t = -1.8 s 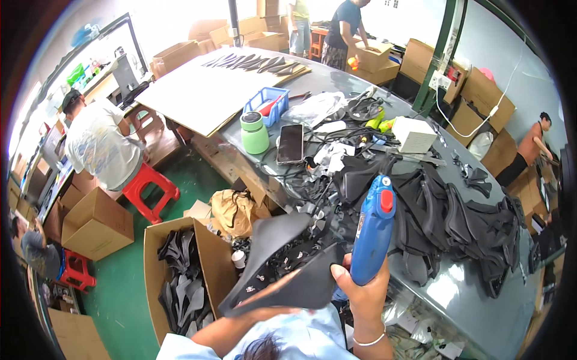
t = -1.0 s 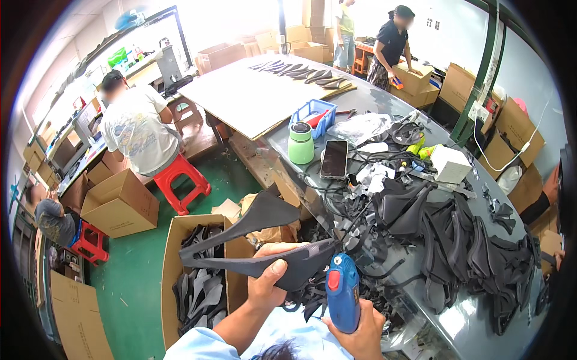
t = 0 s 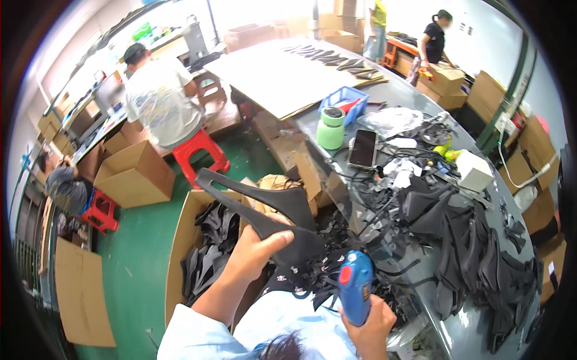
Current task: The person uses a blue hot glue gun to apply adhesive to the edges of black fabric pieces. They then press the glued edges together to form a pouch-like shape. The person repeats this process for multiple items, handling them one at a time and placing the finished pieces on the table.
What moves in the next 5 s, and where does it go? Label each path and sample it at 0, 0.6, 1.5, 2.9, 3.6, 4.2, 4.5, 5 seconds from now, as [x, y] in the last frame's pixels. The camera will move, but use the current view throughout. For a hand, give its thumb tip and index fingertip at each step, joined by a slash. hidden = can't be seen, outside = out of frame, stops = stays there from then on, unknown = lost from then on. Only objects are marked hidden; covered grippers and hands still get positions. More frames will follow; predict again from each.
blue electric tool with red button: [355, 288] [365, 286] [388, 295] [438, 270] [358, 289] [350, 294] [372, 287] [404, 269]
black V-shaped fabric piece: [269, 219] [208, 270] stops
black V-shaped fabric piece: [425, 207] [425, 207] [422, 206] [386, 282] [358, 233] [360, 239] [364, 255] [357, 305]
left hand: [291, 234]/[289, 224] [224, 267]/[225, 266] [436, 211]/[433, 196] [356, 287]/[360, 265] [336, 246]/[336, 225] [337, 262]/[336, 240] [348, 275]/[353, 254] [376, 294]/[379, 281]
right hand: [343, 313]/[367, 298] [349, 313]/[372, 295] [370, 312]/[389, 307] [405, 294]/[424, 283] [340, 315]/[368, 299] [333, 321]/[361, 303] [351, 312]/[382, 298] [375, 298]/[400, 285]

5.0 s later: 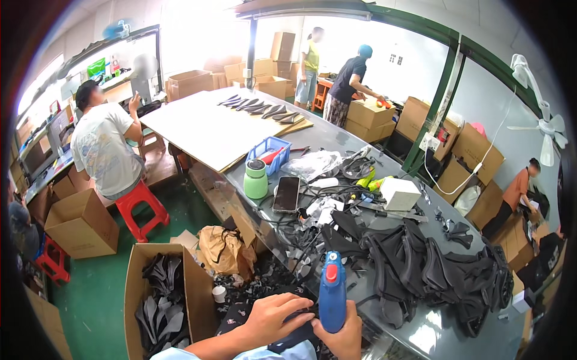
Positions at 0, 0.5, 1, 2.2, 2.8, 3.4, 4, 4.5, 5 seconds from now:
blue electric tool with red button: [332, 292] [328, 292] [366, 283] [318, 302] [287, 320] stops
black V-shaped fabric piece: [293, 328] [294, 335] [286, 316] [232, 297] [223, 301] [205, 274] [209, 277] [208, 279] [206, 249]
left hand: [309, 316]/[309, 305] [302, 308]/[302, 307] [310, 326]/[315, 324] [244, 292]/[264, 269] [234, 300]/[248, 270] [242, 275]/[256, 261] [246, 276]/[247, 259] [259, 282]/[257, 266] [259, 293]/[265, 277]
right hand: [311, 320]/[333, 306] [305, 321]/[327, 308] [326, 312]/[347, 296] [293, 330]/[320, 314] [275, 347]/[298, 327] [287, 344]/[306, 327] [289, 341]/[306, 326] [280, 348]/[302, 325] [291, 343]/[305, 327]

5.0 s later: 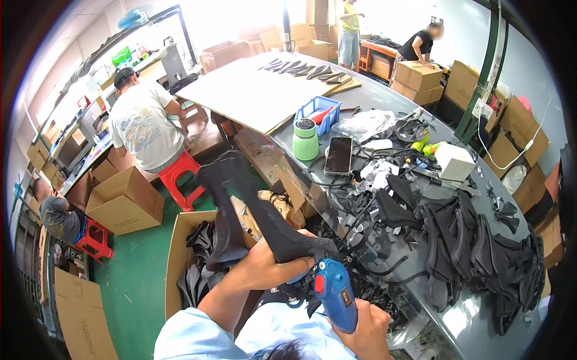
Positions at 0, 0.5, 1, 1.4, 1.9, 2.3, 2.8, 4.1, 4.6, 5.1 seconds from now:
blue electric tool with red button: [336, 295] [331, 300] [343, 299] [314, 302] [332, 295] [334, 296] [334, 304] [334, 295] stops
black V-shaped fabric piece: [252, 216] [284, 246] [301, 262] [278, 253] [253, 275] [247, 277] [231, 243] [276, 256] [281, 266] [282, 268]
left hand: [308, 265]/[317, 246] [323, 273]/[331, 261] [321, 295]/[326, 282] [284, 239]/[296, 218] [294, 252]/[294, 233] [306, 261]/[310, 245] [296, 270]/[305, 261] [280, 238]/[273, 217] [295, 256]/[288, 236] [304, 260]/[308, 240]
right hand: [335, 321]/[353, 304] [323, 333]/[342, 309] [329, 328]/[352, 304] [311, 333]/[331, 306] [320, 328]/[346, 303] [323, 327]/[347, 303] [334, 330]/[352, 312] [324, 324]/[346, 305] [317, 327]/[343, 306] [333, 322]/[350, 304]

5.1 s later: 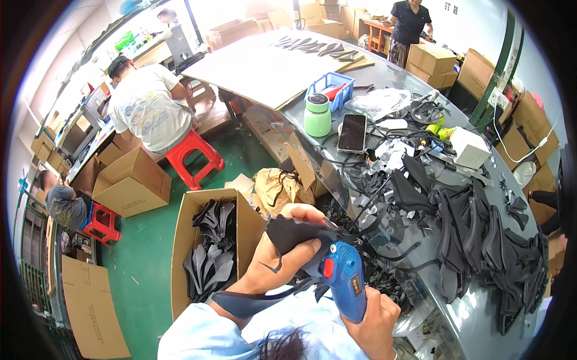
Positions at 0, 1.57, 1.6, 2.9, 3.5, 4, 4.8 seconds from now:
blue electric tool with red button: [346, 281] [367, 271] [365, 270] [346, 279] [342, 278] [369, 279] [449, 285]
black V-shaped fabric piece: [293, 252] [289, 219] [288, 218] [269, 216] [213, 262] stops
left hand: [317, 243]/[321, 222] [296, 240]/[307, 219] [294, 240]/[305, 219] [284, 232]/[286, 223] [249, 252]/[252, 253] outside [445, 240]/[454, 238]
right hand: [343, 310]/[362, 291] [339, 302]/[368, 286] [338, 302]/[367, 286] [345, 304]/[363, 287] [349, 303]/[368, 286] [349, 308]/[373, 293] [400, 300]/[417, 302]

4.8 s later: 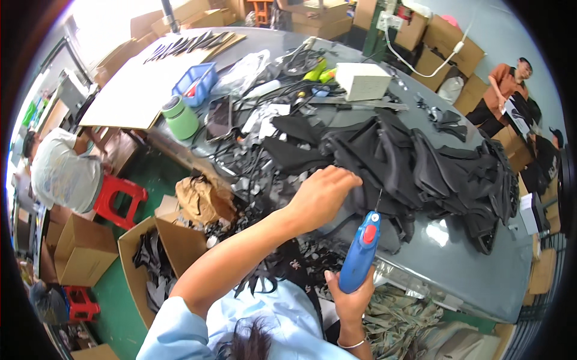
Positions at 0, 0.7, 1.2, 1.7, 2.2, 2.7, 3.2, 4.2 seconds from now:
blue electric tool with red button: [360, 252] [391, 246] [389, 234] [400, 223] [412, 240] stops
black fabric piece with trailing strips: [365, 205] [352, 204] [322, 192] [305, 169] [309, 178] [322, 192] [343, 160] [337, 195]
bunch of black and grey fabric pieces: hidden hidden hidden hidden hidden [384, 172] [373, 160] [405, 177]
left hand: [348, 193]/[361, 187] [322, 197]/[334, 179] [271, 170]/[290, 151] [249, 148]/[268, 128] [255, 157]/[275, 138] [271, 169]/[285, 149] [357, 151]/[389, 139] [308, 156]/[304, 150]
right hand: [326, 273]/[350, 268] [359, 257]/[376, 257] [361, 246]/[376, 246] [378, 237]/[403, 241] [366, 225]/[397, 209] [396, 218]/[422, 201] [333, 167]/[364, 144] [421, 180]/[425, 177]

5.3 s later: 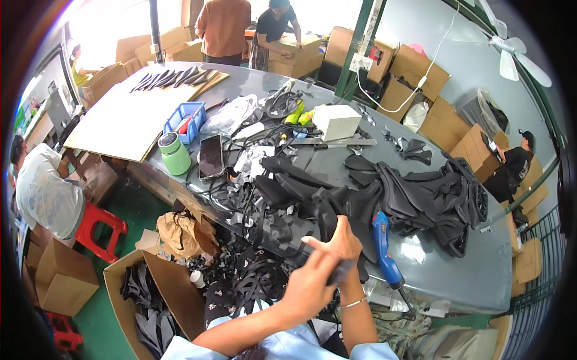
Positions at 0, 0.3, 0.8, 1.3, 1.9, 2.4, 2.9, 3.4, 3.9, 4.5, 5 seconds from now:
black fabric piece with trailing strips: [323, 265] [312, 280] [313, 276] [289, 286] [245, 261] [302, 170] [302, 170] hidden hidden hidden hidden
bunch of black and grey fabric pieces: [332, 214] [337, 216] [331, 220] [355, 207] [362, 223] [413, 228] [335, 160] [310, 168] [360, 144] stops
stack of black fabric pieces: [406, 192] [406, 192] [406, 192] [406, 192] [406, 192] [406, 192] [406, 192] [406, 192] [402, 192] [412, 183] [351, 182]
left hand: [331, 277]/[338, 257] [340, 292]/[350, 271] [331, 285]/[342, 263] [275, 253]/[275, 249] [192, 241]/[200, 241] [309, 225]/[302, 208] [286, 219]/[292, 207] [245, 163]/[239, 160] [355, 224]/[357, 211] [367, 203]/[366, 202] [340, 160]/[330, 157]
right hand: [307, 239]/[339, 220] [324, 237]/[345, 224] [309, 242]/[331, 225] [343, 223]/[353, 217] [369, 215]/[370, 205] [428, 230]/[426, 224] [328, 159]/[345, 140] [361, 202]/[368, 182] [411, 215]/[412, 199] [436, 201]/[438, 194] [392, 196]/[392, 192]

